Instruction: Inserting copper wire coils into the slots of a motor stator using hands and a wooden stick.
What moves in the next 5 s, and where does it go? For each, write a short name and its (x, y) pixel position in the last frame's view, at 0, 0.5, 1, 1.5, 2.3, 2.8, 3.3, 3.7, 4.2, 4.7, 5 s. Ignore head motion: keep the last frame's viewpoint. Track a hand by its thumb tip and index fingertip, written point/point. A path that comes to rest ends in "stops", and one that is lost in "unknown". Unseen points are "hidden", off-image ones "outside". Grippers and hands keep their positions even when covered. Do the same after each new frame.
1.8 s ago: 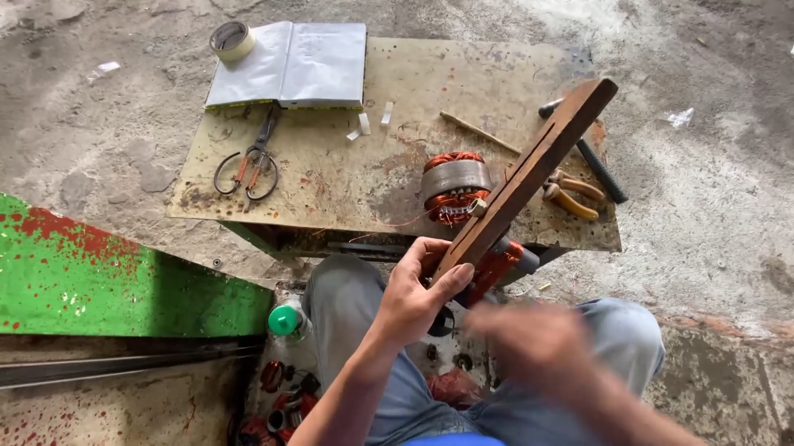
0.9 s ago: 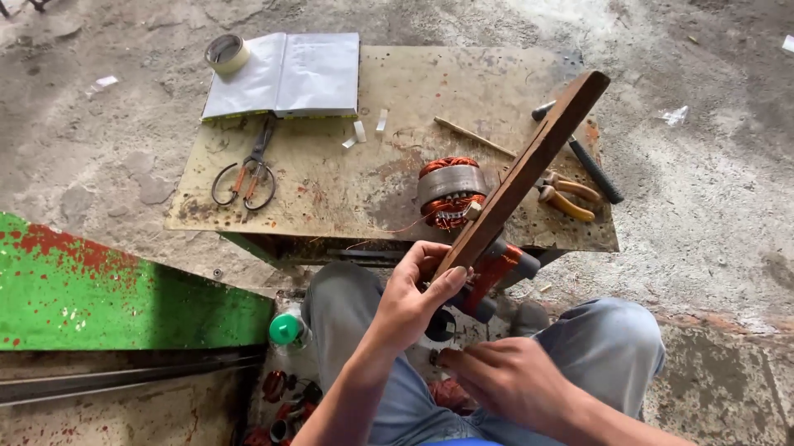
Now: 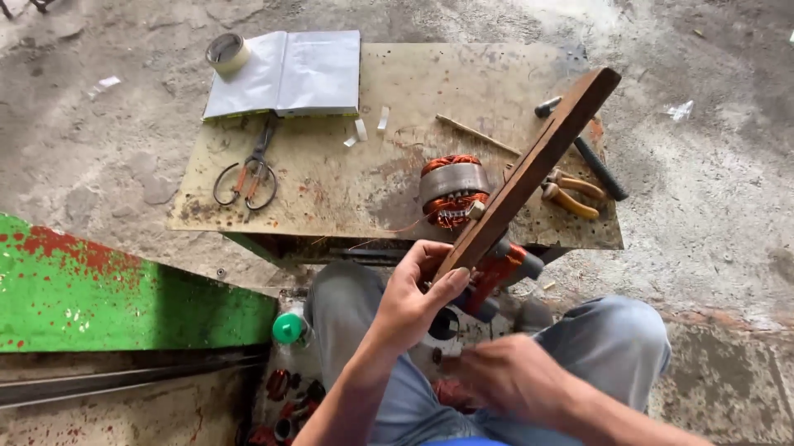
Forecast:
wooden coil winding jig with grey pegs: (526, 178) (524, 178) (512, 190) (512, 185) (517, 193) (520, 184) (528, 180) (528, 179) (518, 189) (524, 186) (515, 185)
left hand: (465, 276)/(458, 257) (460, 274)/(462, 260) (457, 280)/(452, 260) (453, 278)/(454, 265) (452, 281)/(448, 262) (454, 280)/(450, 257) (454, 278)/(453, 260) (458, 278)/(455, 261) (452, 281)/(448, 259) (459, 279)/(456, 258) (447, 279)/(448, 260)
right hand: (455, 382)/(443, 367) (506, 281)/(502, 242) (516, 335)/(493, 316) (487, 344)/(459, 332) (544, 258)/(527, 255) (463, 368)/(442, 361) (545, 272)/(512, 236) (476, 343)/(456, 332) (556, 237)/(545, 230) (455, 356)/(444, 360) (453, 313)/(491, 328)

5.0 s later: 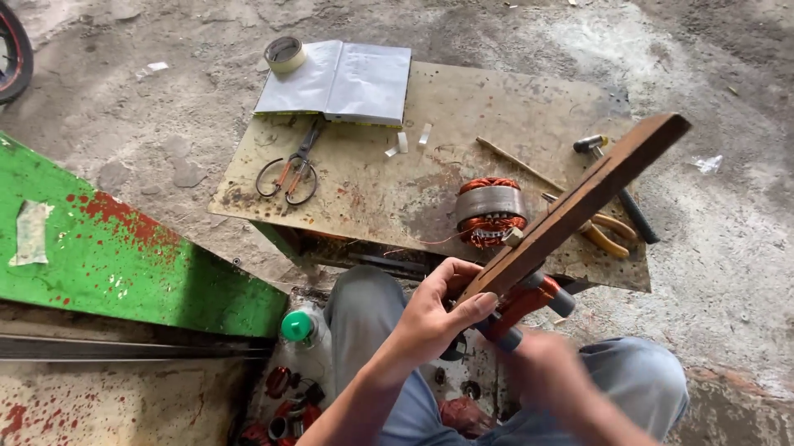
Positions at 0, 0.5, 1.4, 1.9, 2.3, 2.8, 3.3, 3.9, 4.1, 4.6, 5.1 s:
wooden coil winding jig with grey pegs: (567, 217) (564, 223) (571, 217) (587, 212) (576, 201) (562, 182) (577, 189) (424, 278) (406, 297) (383, 302) (375, 304)
copper wire coil: (521, 307) (521, 298) (534, 302) (535, 309) (529, 300) (532, 294) (557, 296) (491, 290) (477, 295) (446, 306) (438, 309)
left hand: (490, 298)/(487, 280) (496, 299)/(486, 275) (504, 299)/(495, 276) (514, 303)/(507, 279) (504, 291)/(500, 271) (495, 286)/(504, 266) (521, 302)/(518, 270) (484, 343)/(503, 349) (451, 331)/(450, 313) (434, 313)/(427, 296) (430, 325)/(409, 303)
right hand: (480, 333)/(517, 353) (574, 298)/(550, 308) (527, 370)/(497, 364) (529, 337)/(524, 332) (502, 360)/(482, 351) (530, 322)/(528, 318) (632, 315)/(600, 265) (495, 311)/(508, 276) (457, 316)/(449, 288) (455, 320)/(456, 293) (456, 321)/(461, 288)

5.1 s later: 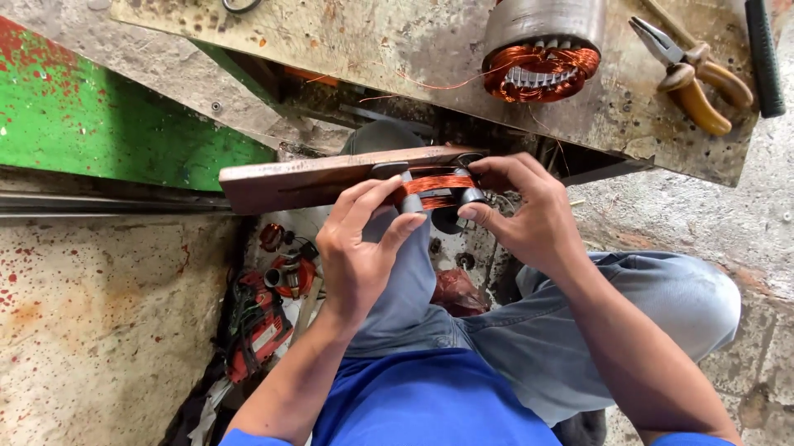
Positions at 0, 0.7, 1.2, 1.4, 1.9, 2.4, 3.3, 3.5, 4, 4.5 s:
wooden coil winding jig with grey pegs: (347, 177) (363, 173) (368, 179) (372, 176) (346, 177) (335, 181) hidden hidden hidden hidden
copper wire coil: (437, 191) (444, 191) (480, 194) (481, 190) (475, 183) (425, 203) (534, 168) (533, 164) (444, 188) (469, 188)
left hand: (421, 214)/(395, 180) (428, 209)/(402, 189) (462, 186)/(441, 192) (459, 178)/(436, 184) (420, 188)/(407, 191) (428, 232)/(410, 164) (313, 281)/(317, 270) (320, 268)/(319, 264) (493, 214)/(454, 146) (479, 177)/(479, 186)
right hand: (459, 209)/(475, 163) (465, 209)/(484, 177) (488, 189)/(512, 178) (473, 227)/(489, 204) (450, 207)/(430, 184) (436, 224)/(432, 222) (523, 201)/(528, 194) (522, 193)/(535, 202) (461, 211)/(477, 203) (481, 208)/(486, 206)

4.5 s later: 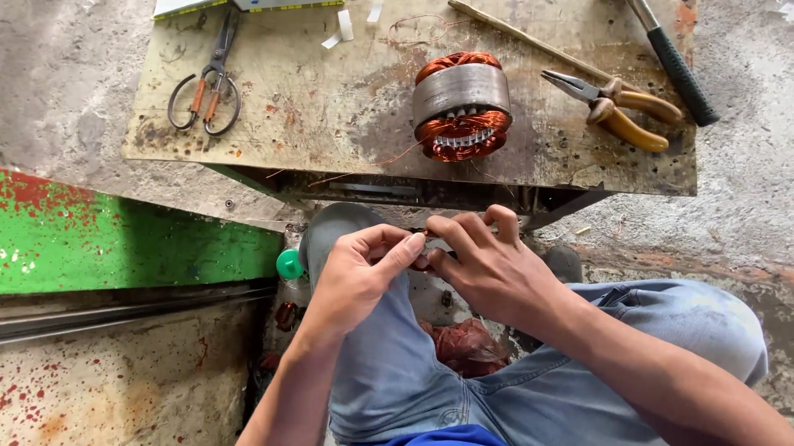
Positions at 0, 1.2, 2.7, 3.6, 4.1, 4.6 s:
copper wire coil: (422, 248) (440, 250) (437, 260) (425, 294) (464, 248) (505, 199)
left hand: (425, 237)/(430, 244) (416, 247)/(415, 262) (382, 262)/(401, 269) (412, 288)/(405, 292) (419, 243)/(418, 256) (399, 240)/(422, 228)
right hand: (439, 263)/(443, 261) (441, 264)/(430, 224) (446, 289)/(439, 265) (459, 319)/(428, 294) (443, 267)/(419, 243) (486, 236)/(485, 219)

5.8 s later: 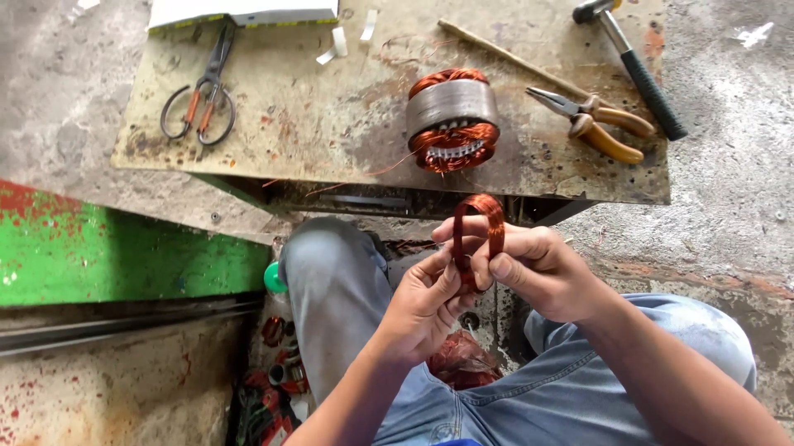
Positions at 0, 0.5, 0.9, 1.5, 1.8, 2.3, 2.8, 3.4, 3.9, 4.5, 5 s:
copper wire coil: (478, 238) (564, 190) (500, 194) (479, 180) (474, 180) (467, 170) (467, 173) (458, 218) (441, 219) (413, 229) (409, 227)
yellow-handled needle-nose pliers: (587, 118) (587, 118) (587, 118) (587, 118) (587, 118) (587, 118) (587, 118) (591, 118) (647, 98) (475, 216) (467, 215)
left hand: (457, 269)/(473, 246) (457, 204)/(431, 166) (478, 179)/(480, 163) (474, 201)/(467, 179) (473, 198)/(476, 184) (463, 190)/(471, 178) (462, 170)/(469, 167) (433, 193)/(442, 198) (427, 202)/(435, 203) (402, 216)/(411, 222) (404, 213)/(408, 223)
right hand: (496, 263)/(475, 286) (572, 224)/(542, 247) (511, 225)/(502, 220) (483, 210)/(482, 197) (481, 207)/(480, 195) (473, 203)/(464, 178) (459, 207)/(473, 190) (580, 146)/(605, 123) (646, 102)/(672, 102) (492, 230)/(460, 231) (484, 222)/(456, 229)

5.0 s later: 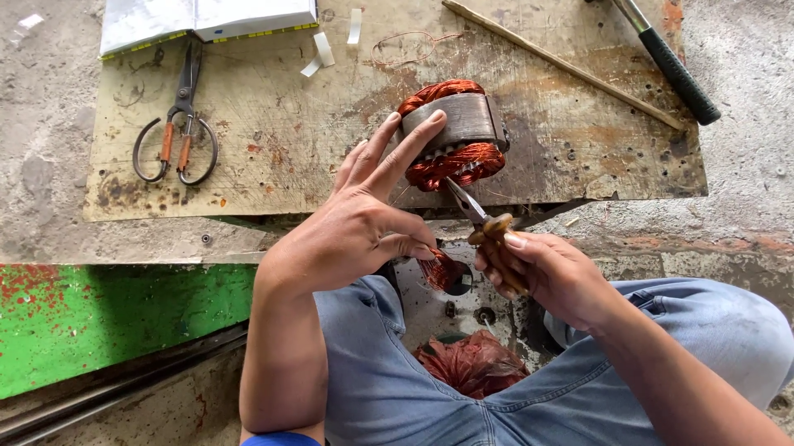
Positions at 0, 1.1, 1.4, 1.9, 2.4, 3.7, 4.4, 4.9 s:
yellow-handled needle-nose pliers: (489, 232) (482, 237) (484, 238) (482, 241) (472, 238) (479, 242) (481, 246) (467, 246)
right hand: (511, 240)/(478, 247) (506, 238)/(465, 249) (508, 242)/(465, 252) (496, 259)/(468, 269) (478, 257)/(472, 276) (504, 244)/(467, 262) (506, 249)/(474, 271) (481, 262)/(491, 294)

